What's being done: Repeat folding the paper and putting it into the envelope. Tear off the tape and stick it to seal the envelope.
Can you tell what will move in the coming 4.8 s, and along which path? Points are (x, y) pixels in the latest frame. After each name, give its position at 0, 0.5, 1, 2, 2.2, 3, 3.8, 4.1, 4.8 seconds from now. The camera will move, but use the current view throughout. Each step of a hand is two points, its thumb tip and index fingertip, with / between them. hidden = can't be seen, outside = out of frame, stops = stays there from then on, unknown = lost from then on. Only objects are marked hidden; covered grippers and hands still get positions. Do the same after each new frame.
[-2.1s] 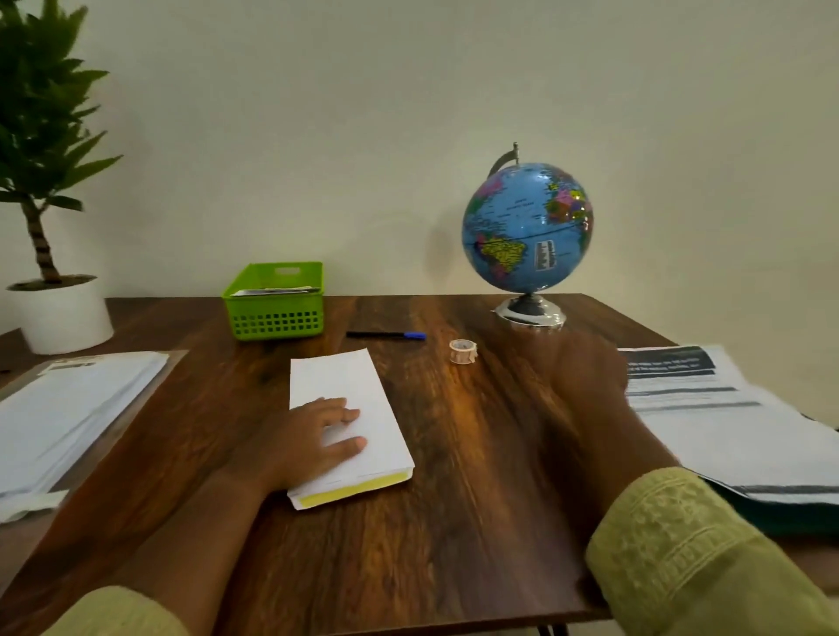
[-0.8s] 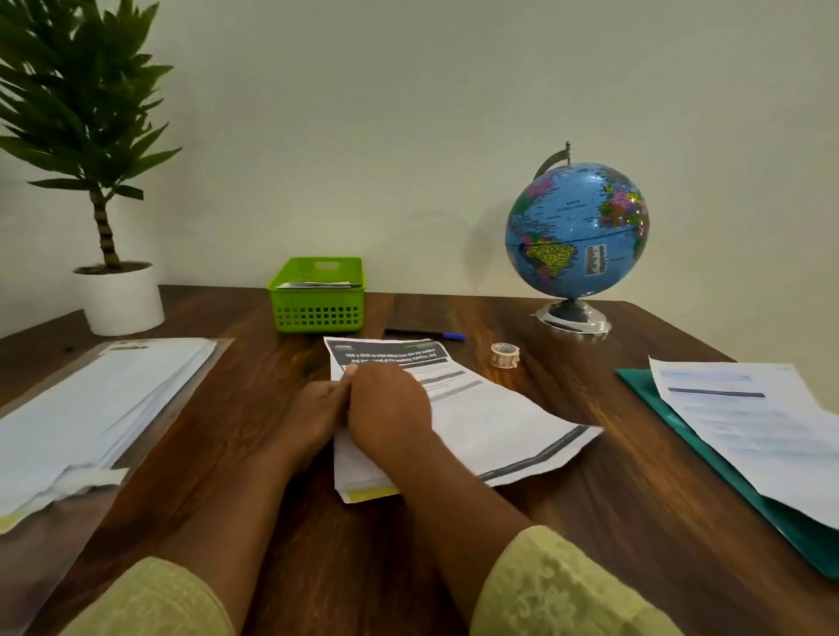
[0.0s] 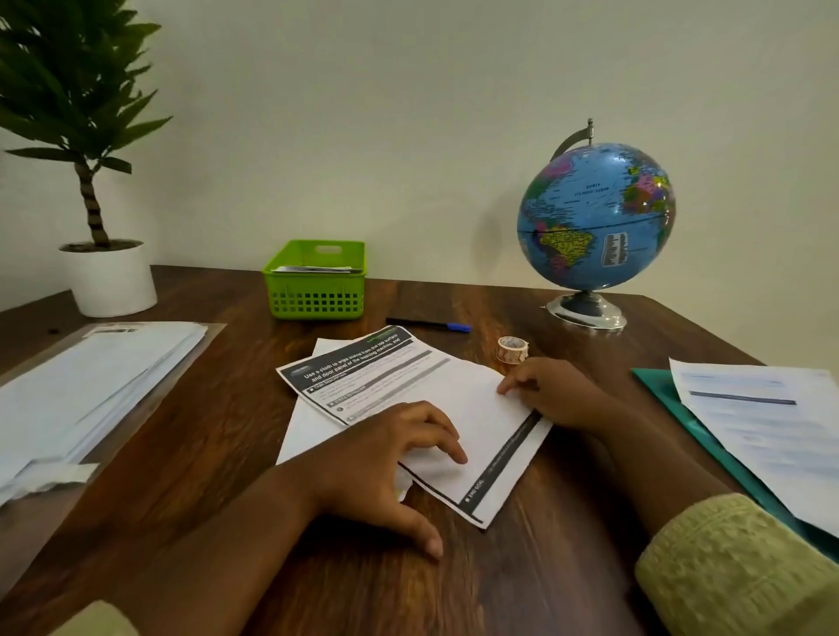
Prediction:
printed paper sheet: (426, 400) (412, 379) (417, 382) (426, 384) (422, 390) (419, 389) (416, 392) (406, 398) (405, 413)
white envelope with yellow flap: (312, 426) (312, 426) (312, 426) (312, 426) (312, 426) (312, 426) (312, 426) (343, 444) (318, 432)
left hand: (449, 549)/(477, 458) (410, 429)/(407, 435) (380, 409)/(385, 371) (370, 404)/(368, 362) (377, 408)/(379, 372) (381, 397)/(371, 393) (374, 410)/(380, 382) (384, 407)/(369, 396) (399, 428)/(410, 402)
right hand: (517, 384)/(493, 388) (490, 386)/(479, 380) (494, 392)/(493, 352) (494, 383)/(495, 334) (491, 395)/(487, 363) (482, 413)/(472, 382) (487, 393)/(483, 359) (473, 407)/(465, 388) (493, 362)/(507, 337)

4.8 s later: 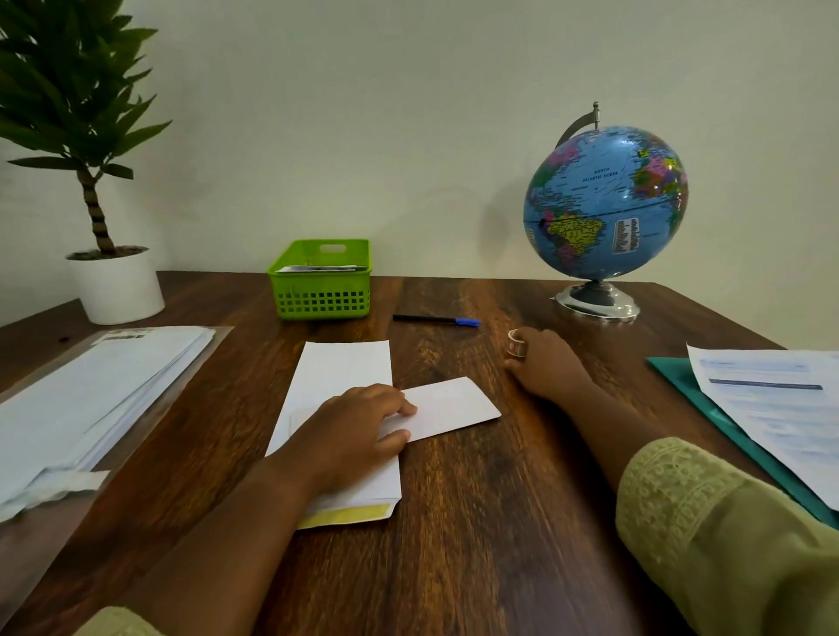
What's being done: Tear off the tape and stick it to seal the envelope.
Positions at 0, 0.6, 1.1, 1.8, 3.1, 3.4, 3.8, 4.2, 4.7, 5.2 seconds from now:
printed paper sheet: (417, 412) (397, 426) (397, 426) (397, 426) (397, 426) (397, 426) (397, 426) (397, 426) (419, 411) (416, 404)
small patterned tape roll: (518, 344) (432, 363) (418, 387) (413, 384) (524, 355) (521, 361) (527, 358) stops
small piece of patterned tape: hidden hidden hidden hidden (398, 370) (408, 380) (425, 405) (431, 407) (489, 345) (477, 377)
left hand: (410, 427)/(421, 401) (417, 390)/(408, 344) (422, 394)/(419, 362) (396, 364)/(395, 369) (389, 359)/(396, 364) (403, 372)/(407, 376) (423, 399)/(425, 394) (424, 404)/(420, 399) (424, 429)/(424, 396) (433, 412)/(420, 416)
right hand: (504, 356)/(517, 331) (445, 382)/(442, 370) (420, 411)/(414, 395) (414, 398)/(410, 385) (517, 357)/(530, 357) (515, 347)/(523, 339) (424, 397)/(417, 394) (435, 406)/(423, 396) (485, 347)/(486, 348) (479, 378)/(480, 378)

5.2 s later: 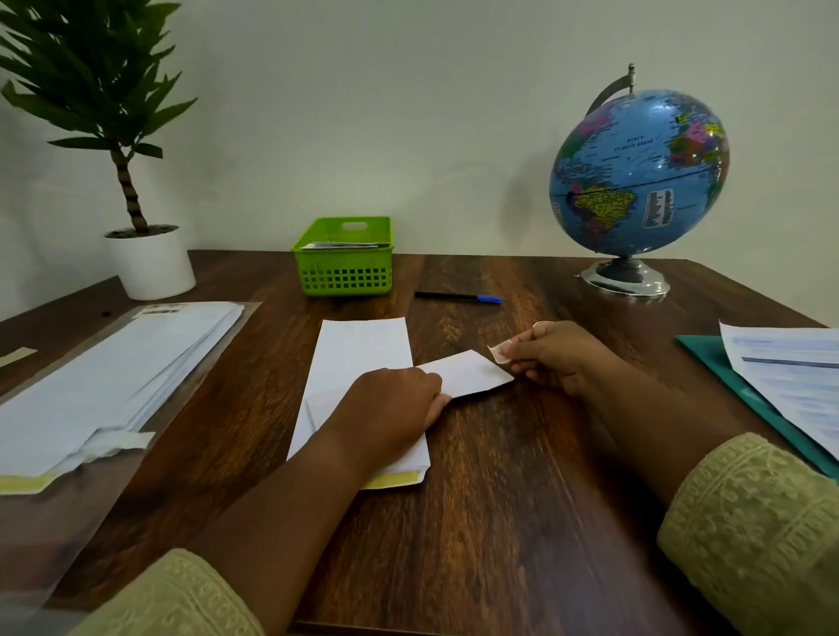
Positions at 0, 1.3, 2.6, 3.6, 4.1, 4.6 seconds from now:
printed paper sheet: (439, 376) (388, 402) (407, 371) (423, 349) (457, 369) (459, 435)
white envelope with yellow flap: (359, 391) (340, 401) (405, 400) (291, 296) (402, 376) (408, 410)
small piece of patterned tape: (499, 353) (489, 330) (488, 325) (496, 332) (502, 333) (503, 312)
left hand: (455, 385)/(443, 389) (356, 441)/(354, 412) (459, 439)/(422, 406) (280, 293)/(278, 303) (473, 424)/(471, 398) (456, 419)/(446, 392)
right hand: (501, 353)/(502, 353) (499, 330)/(486, 325) (458, 378)/(483, 323) (467, 387)/(489, 334) (488, 381)/(497, 333) (508, 306)/(505, 301)

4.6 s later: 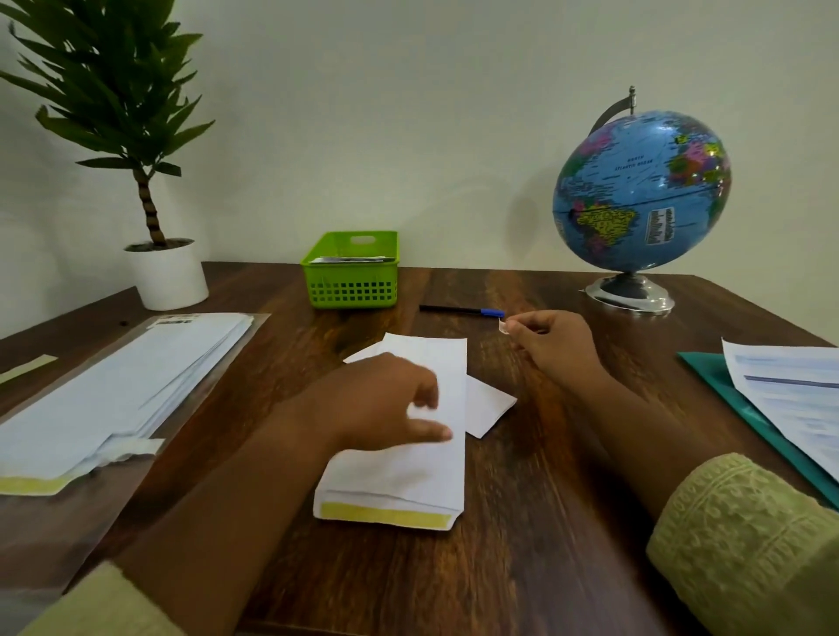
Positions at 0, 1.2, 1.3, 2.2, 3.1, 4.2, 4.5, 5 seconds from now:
printed paper sheet: (478, 404) (478, 404) (478, 404) (478, 404) (478, 404) (482, 371) (467, 370) (463, 360)
white envelope with yellow flap: (406, 422) (375, 408) (374, 409) (377, 408) (406, 410) (355, 371) (347, 370) (341, 371)
small piece of patterned tape: (505, 327) (492, 397) (491, 399) (499, 400) (493, 399) (336, 324) (327, 330) (319, 330)
left hand: (454, 433)/(446, 406) (465, 408)/(485, 375) (465, 410)/(485, 380) (453, 414)/(493, 396) (380, 414)/(340, 347) (389, 384)/(354, 331) (415, 409)/(378, 369) (400, 400)/(374, 371)
right hand: (509, 321)/(506, 316) (485, 391)/(487, 391) (485, 391)/(487, 391) (499, 389)/(511, 395) (522, 342)/(526, 358) (491, 392)/(528, 380) (497, 403)/(515, 368) (506, 394)/(522, 360)

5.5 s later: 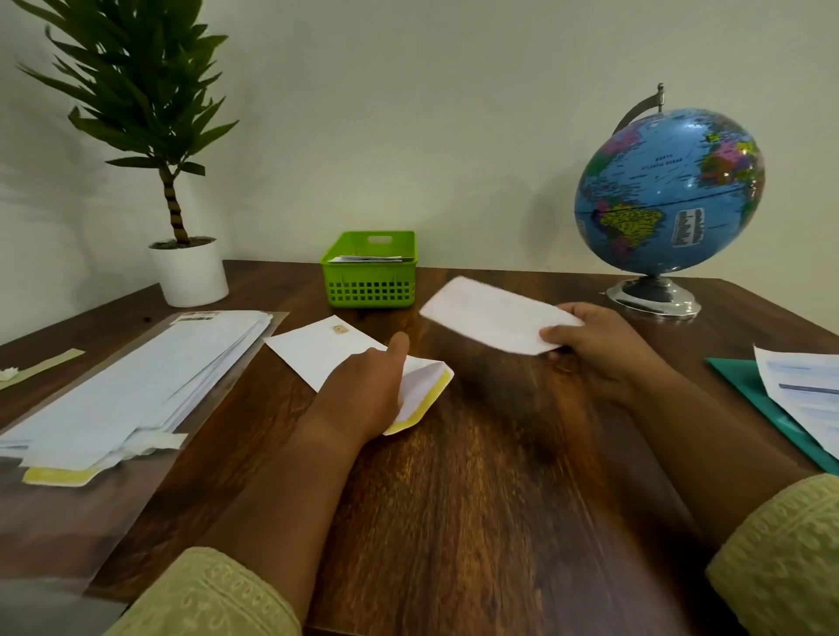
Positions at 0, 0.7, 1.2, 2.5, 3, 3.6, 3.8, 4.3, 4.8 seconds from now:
printed paper sheet: (501, 316) (511, 383) (478, 387) hidden hidden hidden hidden hidden hidden
white envelope with yellow flap: (357, 365) (348, 351) (372, 363) (429, 382) (423, 380) (422, 378) (421, 369) (427, 366) (481, 334)
small piece of patterned tape: (340, 329) (329, 324) (358, 336) (411, 335) (410, 334) (400, 333) (406, 327) (419, 316) (462, 265)
left hand: (401, 384)/(408, 338) (409, 357)/(396, 374) (460, 367)/(450, 372) (493, 480)/(472, 440) (469, 430)/(492, 411) (457, 439)/(452, 436) (446, 427)/(450, 422) (448, 420)/(446, 416) (432, 409)/(433, 388)
right hand: (537, 332)/(536, 318) (584, 371)/(560, 373) (482, 378)/(490, 359) (518, 447)/(487, 417) (496, 404)/(480, 377) (496, 395)/(501, 391) (500, 389)/(499, 384) (473, 397)/(500, 396) (542, 371)/(545, 366)

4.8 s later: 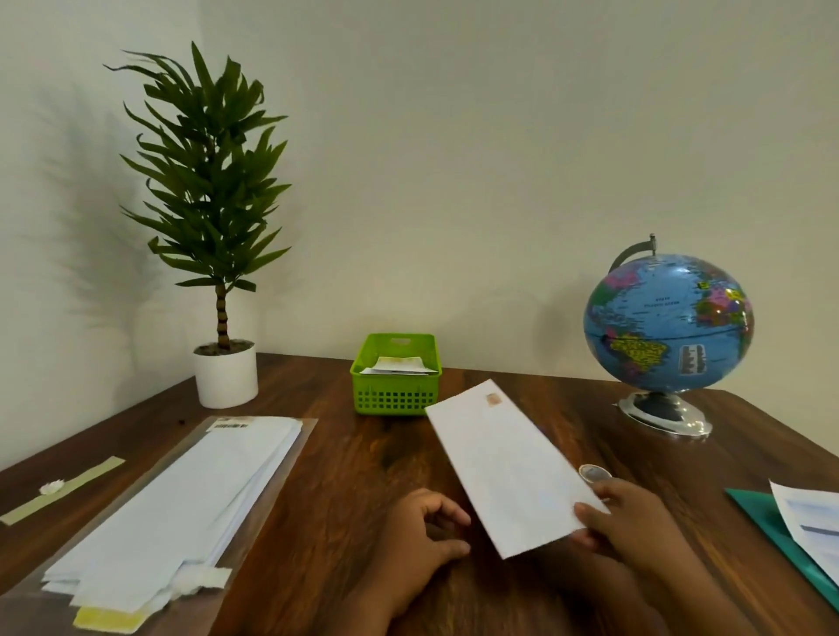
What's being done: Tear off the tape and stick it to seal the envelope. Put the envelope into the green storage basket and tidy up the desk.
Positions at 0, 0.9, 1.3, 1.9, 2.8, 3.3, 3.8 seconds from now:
white envelope with yellow flap: (511, 466) (403, 369) stops
small patterned tape roll: (594, 477) (594, 477) (594, 477) (578, 462) (525, 460) (296, 454) (236, 458)
black pen with blue cap: (504, 428) (504, 428) (504, 428) (516, 423) (283, 403) (177, 484) (178, 480)
left hand: (469, 547)/(469, 525) (422, 478)/(422, 474) (426, 481)/(426, 476) (494, 423)/(497, 413) (271, 416)/(270, 421) (168, 491)/(160, 496) (173, 489)/(159, 484)
right hand: (575, 512)/(576, 505) (428, 378)/(441, 386) (502, 409)/(508, 410) (564, 467)/(579, 449) (507, 471)/(515, 451) (280, 465)/(295, 438) (239, 466)/(271, 427)

